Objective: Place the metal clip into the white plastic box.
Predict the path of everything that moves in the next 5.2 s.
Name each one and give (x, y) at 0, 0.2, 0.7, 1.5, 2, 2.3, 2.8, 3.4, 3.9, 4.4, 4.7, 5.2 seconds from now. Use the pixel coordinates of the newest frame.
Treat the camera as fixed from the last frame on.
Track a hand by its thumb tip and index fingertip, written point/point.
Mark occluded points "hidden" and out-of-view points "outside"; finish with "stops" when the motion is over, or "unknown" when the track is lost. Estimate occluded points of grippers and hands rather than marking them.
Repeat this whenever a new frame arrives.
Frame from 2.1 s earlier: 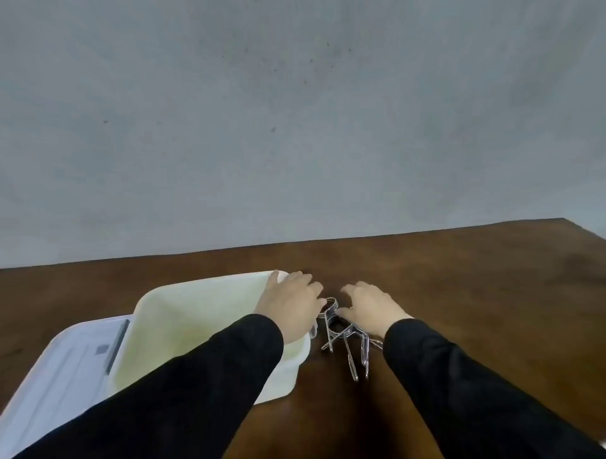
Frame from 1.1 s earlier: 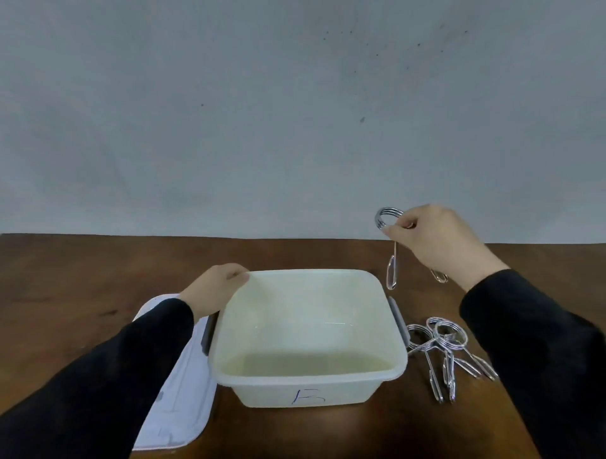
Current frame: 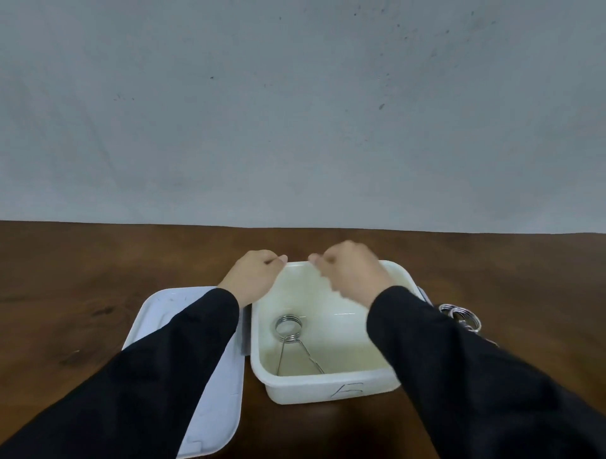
metal spring clip: (468, 326) (468, 326) (463, 331) (446, 229) (302, 325) (296, 340) stops
metal spring clip: hidden hidden hidden (458, 326) (458, 326) (458, 326) (458, 326) (458, 326) (453, 322) (448, 319) (449, 315) (452, 310)
left hand: (283, 255)/(277, 275) (294, 258)/(285, 277) (302, 257)/(294, 277) (296, 261)/(279, 283) (285, 264)/(270, 284) (286, 261)/(277, 286) (288, 261)/(273, 285) (290, 260)/(290, 272) stops
right hand: (313, 257)/(331, 278) (430, 238)/(436, 258) (437, 316)/(459, 320) (435, 215)/(444, 204) (287, 320)/(291, 300) (283, 331)/(286, 320) (273, 316)/(285, 311) (436, 308)/(440, 300) (423, 337)/(426, 325) (427, 314)/(426, 291) (430, 307)/(432, 281) (434, 297)/(442, 282)

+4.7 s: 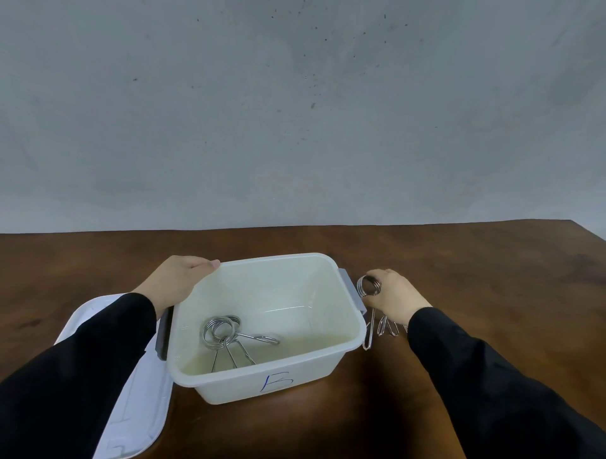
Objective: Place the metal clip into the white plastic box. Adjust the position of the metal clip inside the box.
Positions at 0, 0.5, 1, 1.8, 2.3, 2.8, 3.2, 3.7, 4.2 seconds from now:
metal spring clip: (377, 303) (381, 298) (382, 296) (389, 294) (396, 319) (395, 286) (291, 299) (290, 327) hidden
left hand: (218, 261)/(222, 271) (218, 260)/(221, 272) (217, 260)/(221, 270) (217, 261)/(220, 277) (218, 262)/(209, 286) (218, 260)/(222, 276) (217, 260)/(220, 277) (217, 260)/(211, 284) (216, 258)/(213, 278)
right hand: (362, 297)/(366, 272) (365, 287)/(377, 272) (373, 278)/(379, 270) (381, 273)/(395, 264) (392, 294)/(395, 295) (391, 275)/(392, 291) (283, 280)/(302, 290) (290, 307)/(290, 311) (205, 354)/(222, 325)

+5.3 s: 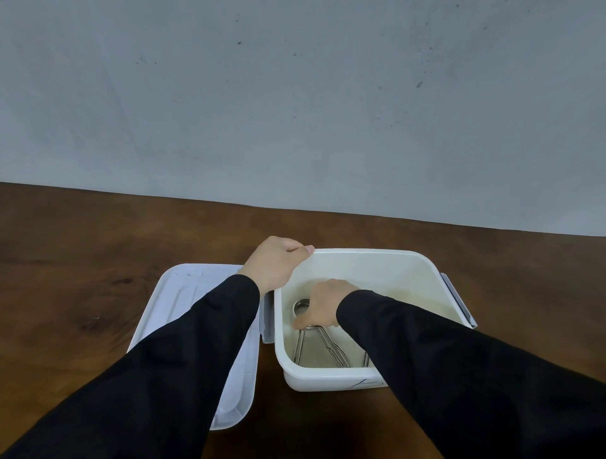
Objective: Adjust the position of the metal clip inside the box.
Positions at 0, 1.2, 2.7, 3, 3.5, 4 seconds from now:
right hand: (296, 323)/(317, 316) (336, 307)/(369, 312) (291, 317)/(303, 302) (288, 319)/(302, 303) (287, 322)/(303, 304) (289, 322)/(307, 310)

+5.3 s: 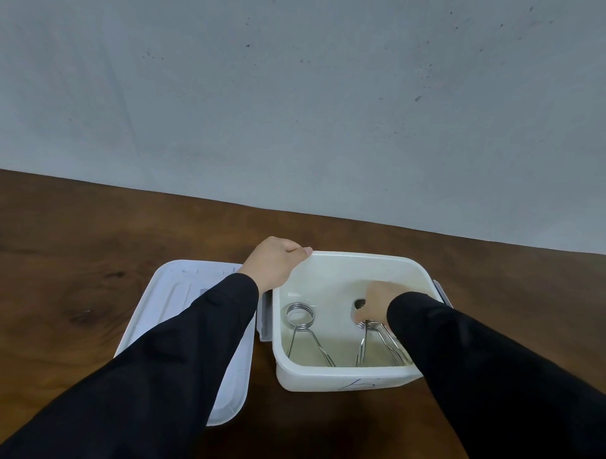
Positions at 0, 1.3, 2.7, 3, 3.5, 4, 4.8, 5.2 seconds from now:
metal spring clip: hidden hidden (439, 334) (453, 321) (340, 302) (303, 322) stops
left hand: (309, 246)/(304, 263) (308, 246)/(303, 261) (312, 249)/(308, 271) (314, 248)/(310, 266) (311, 249)/(304, 270) (310, 245)/(305, 263) (310, 247)/(291, 270) (233, 278)/(235, 286)
right hand: (358, 312)/(371, 313) (291, 319)/(319, 317) (430, 349)/(449, 340) (456, 324)/(463, 333) (337, 304)/(367, 308) (295, 320)/(310, 310) (282, 330)/(303, 311) (319, 296)/(336, 316)

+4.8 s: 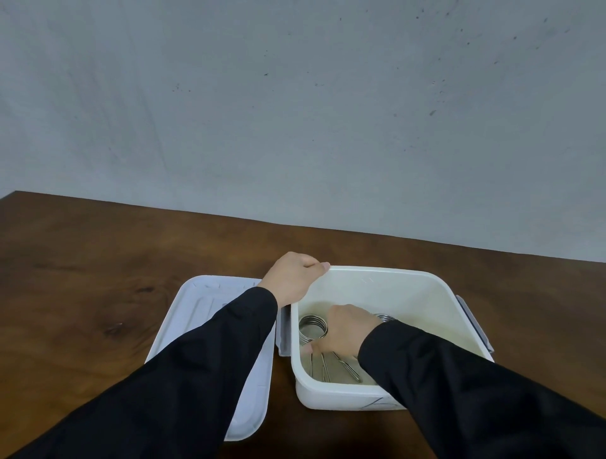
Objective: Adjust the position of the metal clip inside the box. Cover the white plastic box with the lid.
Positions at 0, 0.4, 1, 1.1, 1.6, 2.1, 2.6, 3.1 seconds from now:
white plastic box lid: (212, 348) (212, 348) (204, 329) (227, 281) (386, 263) (372, 313) (359, 318) (360, 320)
left hand: (327, 262)/(309, 285) (253, 293)/(254, 301) (224, 383)/(248, 370) (196, 358)/(217, 332) (325, 202)/(320, 206) (327, 295)/(340, 288) (319, 291)/(323, 283) (321, 323)/(311, 317)
right hand: (301, 345)/(322, 327) (336, 311)/(354, 332) (364, 371)/(354, 382) (399, 348)/(381, 342) (528, 297)/(518, 269) (488, 328)/(478, 308) (474, 329)/(464, 311) (463, 327)/(455, 321)

